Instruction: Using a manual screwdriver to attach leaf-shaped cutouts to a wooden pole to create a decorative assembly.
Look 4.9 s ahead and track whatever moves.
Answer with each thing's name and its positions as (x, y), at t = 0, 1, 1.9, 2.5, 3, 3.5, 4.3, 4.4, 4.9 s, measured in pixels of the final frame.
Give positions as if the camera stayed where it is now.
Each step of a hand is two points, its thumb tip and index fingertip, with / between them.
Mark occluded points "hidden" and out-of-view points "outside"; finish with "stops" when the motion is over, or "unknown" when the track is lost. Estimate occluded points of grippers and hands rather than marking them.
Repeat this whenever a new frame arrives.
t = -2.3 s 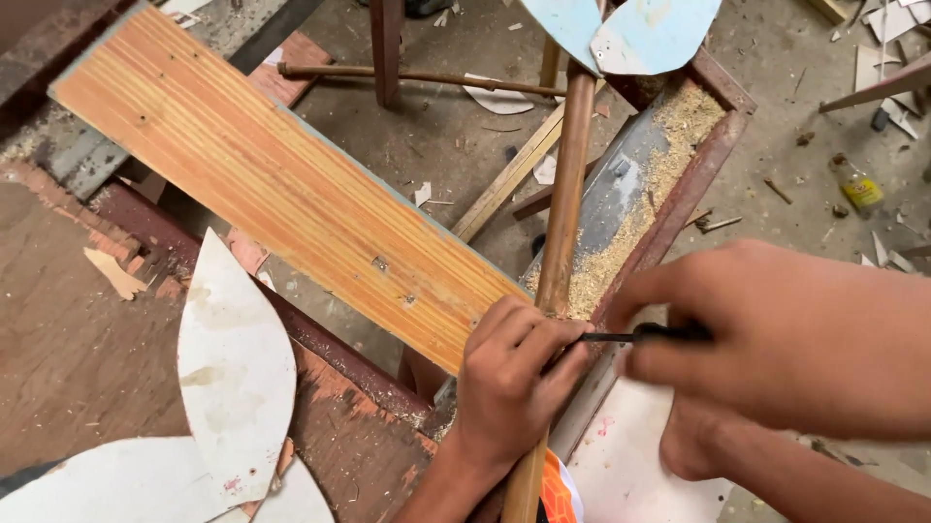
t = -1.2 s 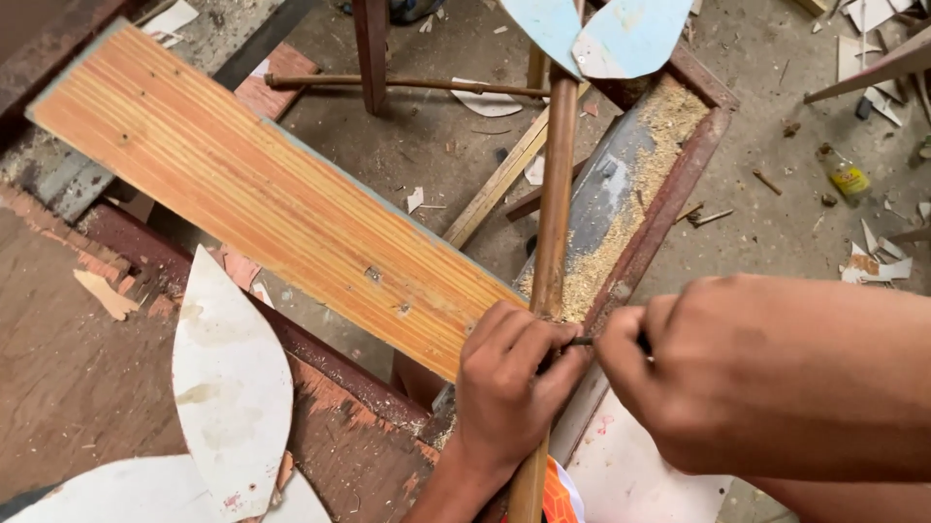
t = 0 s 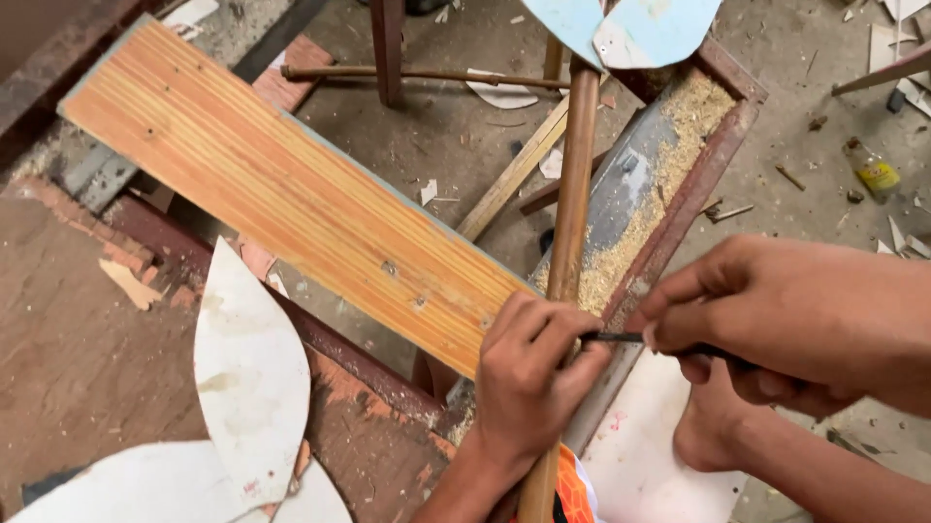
black-handled screwdriver: (684, 346) (677, 330) (657, 329) (671, 322) (648, 320) (664, 391) (685, 308) (674, 307) (663, 358)
left hand: (594, 332)/(593, 333) (584, 331)/(572, 346) (579, 334)/(569, 327) (572, 334)/(558, 330) (582, 335)/(571, 336) (569, 342)/(565, 343) (594, 361)/(570, 280) (585, 355)/(572, 277) (585, 357)/(573, 279)
right hand: (684, 415)/(653, 354) (675, 444)/(649, 341) (663, 411)/(651, 331) (622, 335)/(611, 342) (642, 345)/(639, 335) (668, 457)/(664, 437) (725, 323)/(706, 348) (698, 324)/(693, 347) (689, 360)/(649, 353)

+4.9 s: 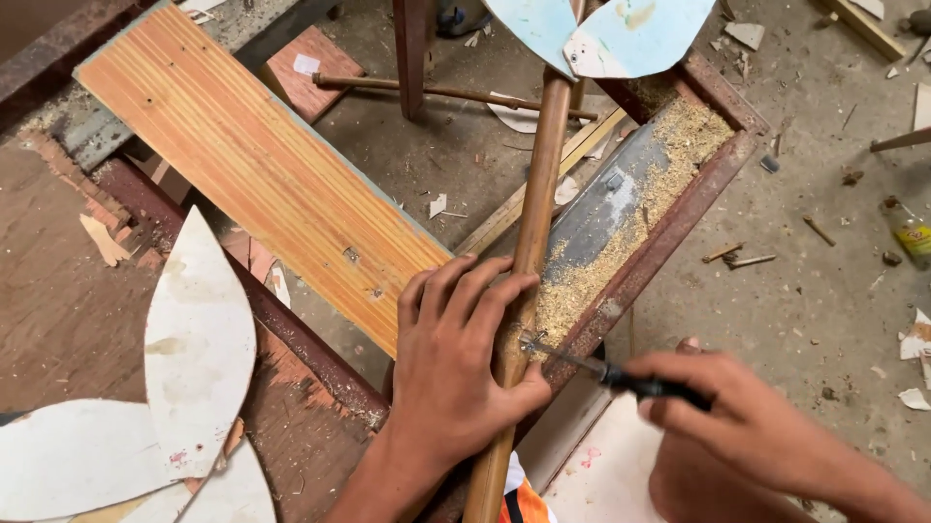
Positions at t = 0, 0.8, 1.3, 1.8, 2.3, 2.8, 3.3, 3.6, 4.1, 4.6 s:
black-handled screwdriver: (628, 381) (647, 355) (623, 389) (649, 343) (664, 326) (650, 351) (627, 387) (681, 351) (695, 375) (673, 379)
left hand: (535, 362)/(528, 277) (535, 364)/(531, 279) (536, 366)/(531, 279) (533, 367)/(531, 280) (534, 366)/(532, 280) (534, 368)/(531, 280) (536, 369)/(532, 281) (538, 365)/(534, 284) (536, 356)/(534, 341) (548, 358)/(540, 335)
right hand: (655, 386)/(615, 374) (662, 388)/(628, 385) (653, 399)/(616, 396) (659, 385)/(619, 378) (670, 377)/(627, 349) (667, 382)/(628, 373) (661, 399)/(622, 371) (694, 397)/(680, 334) (712, 416)/(709, 353) (673, 421)/(676, 352)

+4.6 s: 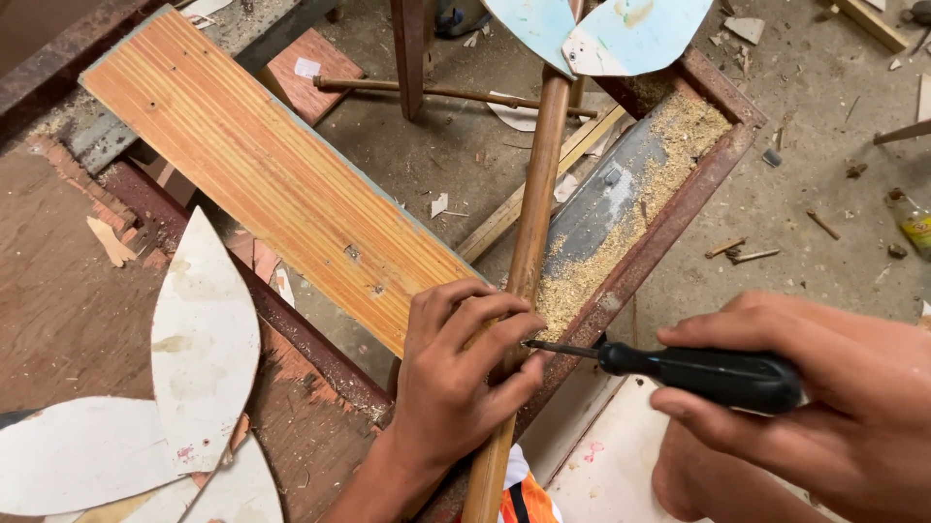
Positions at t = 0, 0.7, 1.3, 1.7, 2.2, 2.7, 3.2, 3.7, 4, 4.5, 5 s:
black-handled screwdriver: (666, 366) (624, 332) (627, 328) (629, 322) (623, 309) (624, 317) (625, 322) (610, 312) (622, 311) (603, 314) (625, 320)
right hand: (667, 407)/(669, 339) (688, 325)/(691, 294) (672, 366)/(673, 291) (647, 352)/(730, 313) (637, 326)/(709, 285) (677, 314)/(678, 279) (644, 364)/(730, 303) (619, 299)/(747, 323) (665, 352)/(629, 250) (654, 310)/(651, 279) (643, 353)/(698, 300)

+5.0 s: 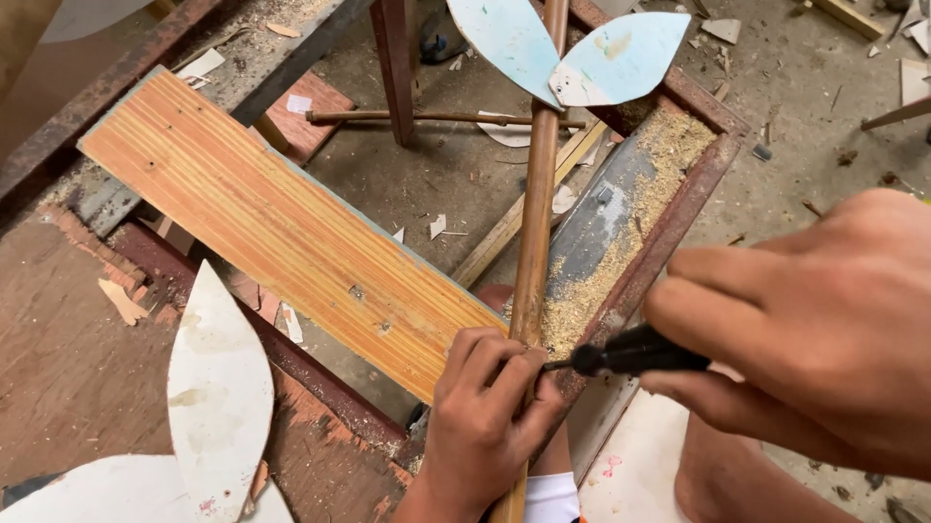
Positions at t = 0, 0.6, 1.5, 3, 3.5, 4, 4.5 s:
black-handled screwdriver: (623, 353) (605, 344) (628, 353) hidden hidden (617, 326) (612, 366)
right hand: (642, 387)/(692, 329) (612, 321)/(745, 351) (668, 370)/(706, 302) unknown

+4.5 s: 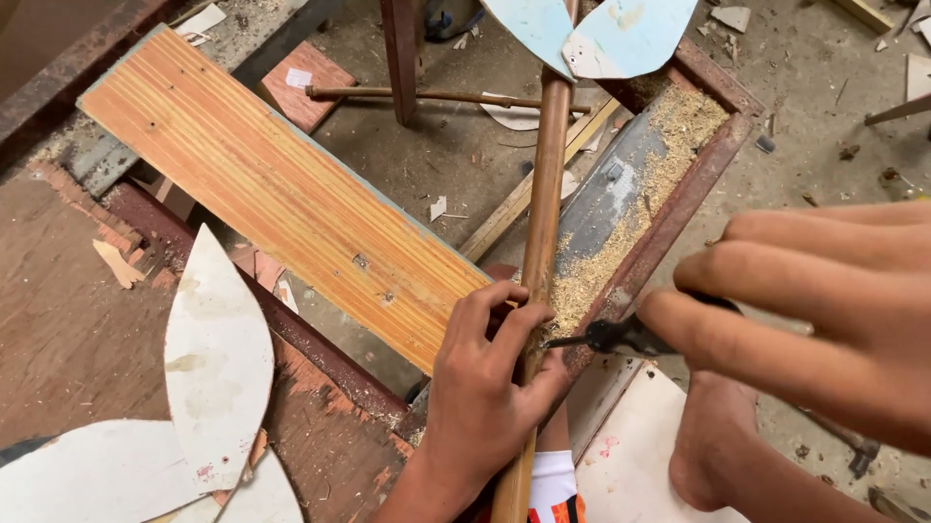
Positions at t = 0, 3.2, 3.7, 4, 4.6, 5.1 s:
black-handled screwdriver: (628, 334) hidden hidden hidden (655, 346) (645, 343)
left hand: (551, 349)/(547, 315) (574, 340)/(572, 332) (570, 339)/(575, 328) (572, 341)/(574, 332) (578, 351)/(572, 333) (589, 358)/(589, 335)

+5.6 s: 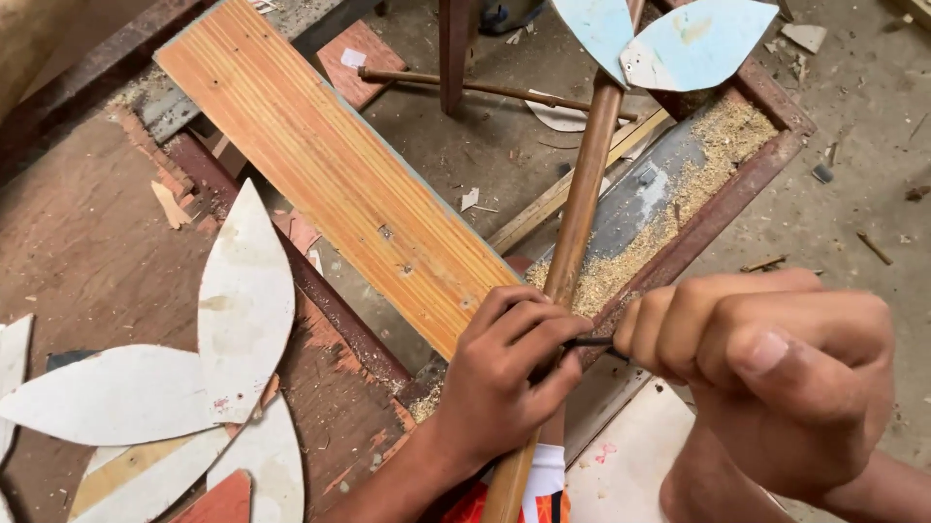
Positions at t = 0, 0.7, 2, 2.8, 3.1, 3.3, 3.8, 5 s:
black-handled screwdriver: (618, 341) (643, 339) (683, 315) (731, 334) (709, 349) (723, 339) (657, 333) (655, 353)
left hand: (581, 346)/(586, 326) (581, 348)/(584, 333) (592, 349)/(577, 339) (573, 360)/(615, 345) (544, 351)/(572, 360) (560, 346)/(570, 360) (584, 342)/(579, 355) (600, 376)/(604, 349)
right hand: (735, 350)/(757, 398) (728, 298)/(685, 287) (703, 314)/(708, 279) (715, 387)/(712, 308) (664, 372)/(743, 377) (699, 395)/(731, 394) (625, 391)/(731, 328) outside

